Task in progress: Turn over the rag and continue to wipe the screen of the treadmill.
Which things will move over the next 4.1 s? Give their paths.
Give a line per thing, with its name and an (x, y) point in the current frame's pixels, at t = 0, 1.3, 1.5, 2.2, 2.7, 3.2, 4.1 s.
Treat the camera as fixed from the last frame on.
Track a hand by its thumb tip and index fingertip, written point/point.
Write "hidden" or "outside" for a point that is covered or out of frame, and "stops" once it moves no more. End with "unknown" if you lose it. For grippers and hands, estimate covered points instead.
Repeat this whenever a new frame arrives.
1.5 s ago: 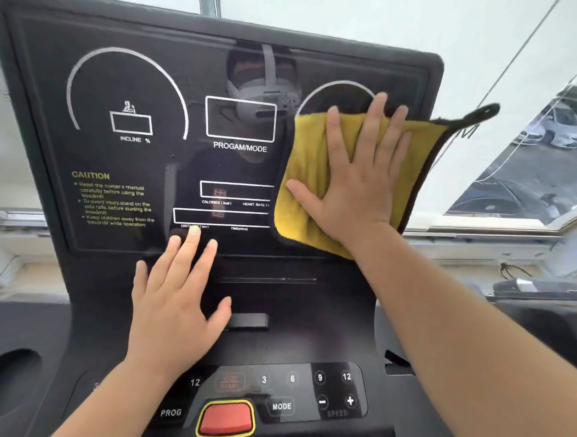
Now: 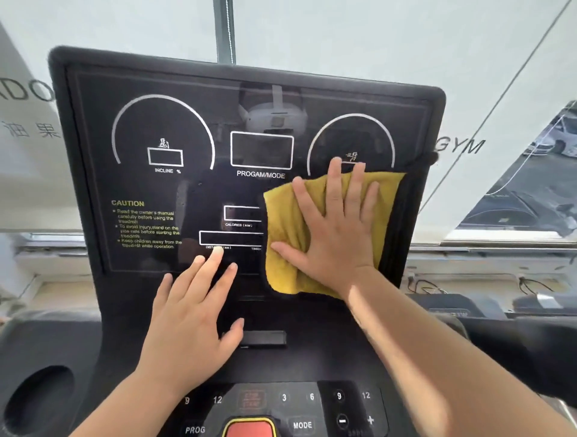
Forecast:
yellow and gray rag: (332, 230) (290, 193) (277, 240) (275, 226) (335, 149) (338, 219) (311, 134)
left hand: (239, 324)/(230, 273) (156, 305)/(138, 253) (152, 304)/(138, 253) (171, 297)/(141, 253) (163, 297)/(141, 251) stops
right hand: (275, 241)/(299, 176) (233, 181)/(291, 126) (232, 250)/(251, 190) (227, 235)/(247, 169) (269, 127)/(333, 69) (288, 232)/(303, 167) (251, 148)/(272, 52)

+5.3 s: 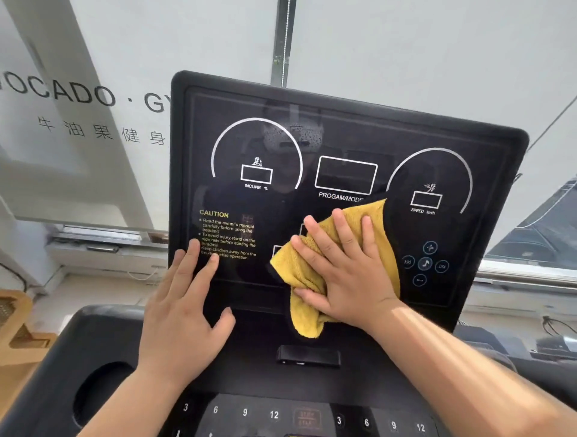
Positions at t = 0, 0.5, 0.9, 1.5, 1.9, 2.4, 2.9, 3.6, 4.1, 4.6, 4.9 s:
yellow and gray rag: (338, 263) (370, 171) (321, 282) (306, 203) (334, 250) (287, 190) (359, 217) (323, 243) (266, 191) (299, 183) (243, 158)
left hand: (228, 309)/(216, 259) (216, 311)/(212, 262) (199, 301)/(183, 246) (182, 299)/(180, 241) (183, 300)/(180, 243) (186, 307)/(179, 244) (183, 311)/(178, 245) (184, 312)/(179, 247) (184, 320)/(176, 251) (184, 330)/(164, 263) (185, 332)/(162, 265)
right hand: (298, 287)/(295, 233) (318, 148)/(382, 99) (275, 284)/(303, 230) (254, 193)/(297, 138) (292, 249)/(317, 193) (238, 183)/(273, 122) (316, 200)/(360, 150) (281, 241)/(305, 183) (219, 192)/(238, 132) (252, 163)/(296, 109) (189, 152)/(214, 90)

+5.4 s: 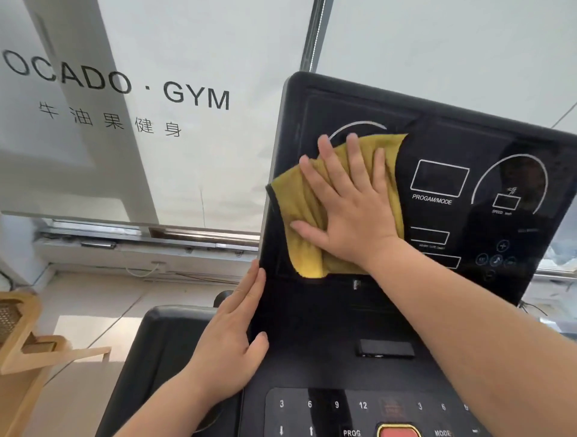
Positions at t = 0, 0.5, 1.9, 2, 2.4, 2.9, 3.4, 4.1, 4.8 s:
yellow and gray rag: (341, 207) (314, 224) (379, 145) (349, 136) (342, 250) (381, 196) (438, 275) (465, 295) (500, 289)
left hand: (263, 332)/(265, 266) (246, 340)/(258, 281) (248, 309)/(269, 279) (249, 309)/(271, 281) (248, 305)/(265, 279) (251, 316)/(280, 281) (288, 312)/(262, 266) (348, 353)/(324, 303) (380, 351)/(344, 303)
right hand: (293, 218)/(305, 154) (270, 234)/(286, 174) (326, 125)/(375, 66) (298, 116)/(341, 55) (303, 260)/(317, 206) (337, 175)/(392, 132) (392, 265)/(431, 221) (418, 296)/(438, 252) (451, 289)/(475, 242)

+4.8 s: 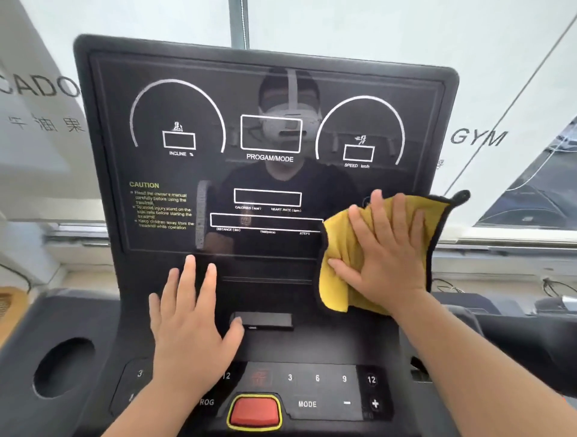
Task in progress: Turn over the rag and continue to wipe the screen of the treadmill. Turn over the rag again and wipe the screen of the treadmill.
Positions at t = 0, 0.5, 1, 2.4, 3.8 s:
yellow and gray rag: (380, 252) (359, 230) (306, 296) (367, 155) (372, 280)
left hand: (237, 321)/(211, 275) (272, 281)/(250, 234) (305, 261)/(297, 243) (362, 111)/(372, 102) (339, 253)/(340, 258)
right hand: (333, 256)/(354, 204) (320, 227)/(341, 180) (320, 254)/(298, 234) (430, 91)/(418, 138) (390, 212)/(391, 214)

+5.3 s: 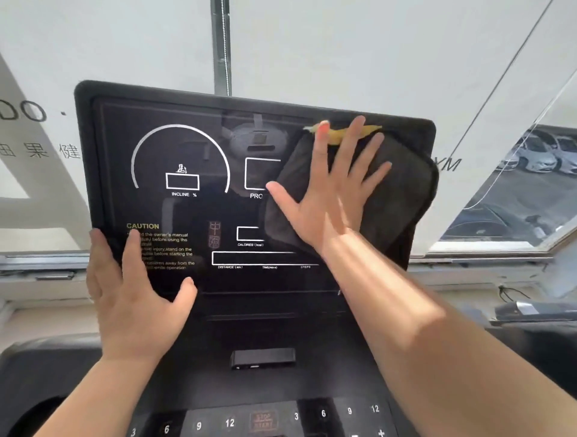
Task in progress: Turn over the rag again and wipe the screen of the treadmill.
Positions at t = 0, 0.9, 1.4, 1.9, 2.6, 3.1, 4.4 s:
yellow and gray rag: (352, 191) (330, 219) (249, 189) (226, 149) (221, 156) (259, 244) (234, 293)
left hand: (185, 280)/(131, 233) (117, 283)/(111, 236) (79, 282)/(93, 234) (61, 286)/(84, 234) (41, 284)/(77, 249) (49, 317)/(86, 285) (142, 348)/(135, 314)
right hand: (271, 182)/(326, 127) (268, 208)/(318, 155) (176, 169)/(237, 120) (141, 117)/(208, 65) (137, 141)/(187, 86) (196, 236)/(237, 185) (175, 326)/(180, 269)

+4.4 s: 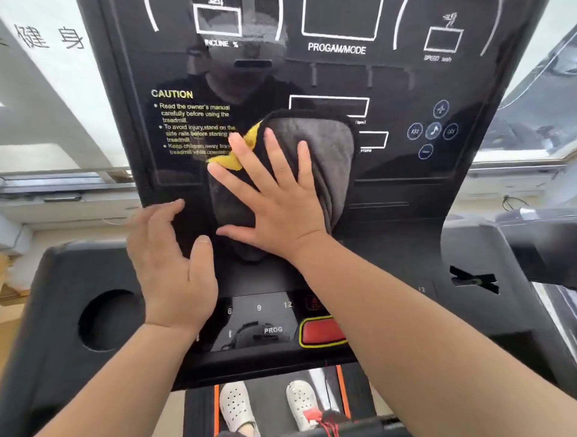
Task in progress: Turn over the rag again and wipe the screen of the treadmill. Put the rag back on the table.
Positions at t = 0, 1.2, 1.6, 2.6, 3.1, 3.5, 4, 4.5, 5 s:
yellow and gray rag: (284, 185) (406, 288) (335, 308) (200, 338) (183, 436) outside outside hidden hidden
left hand: (198, 238)/(180, 206) (220, 317)/(208, 289) (145, 334)/(145, 305) (146, 357)/(123, 340) (142, 383)/(79, 346) outside unknown
right hand: (223, 220)/(220, 157) (340, 314)/(348, 254) (249, 322)/(300, 260) (197, 284)/(185, 267) (105, 371)/(128, 390) outside outside unknown

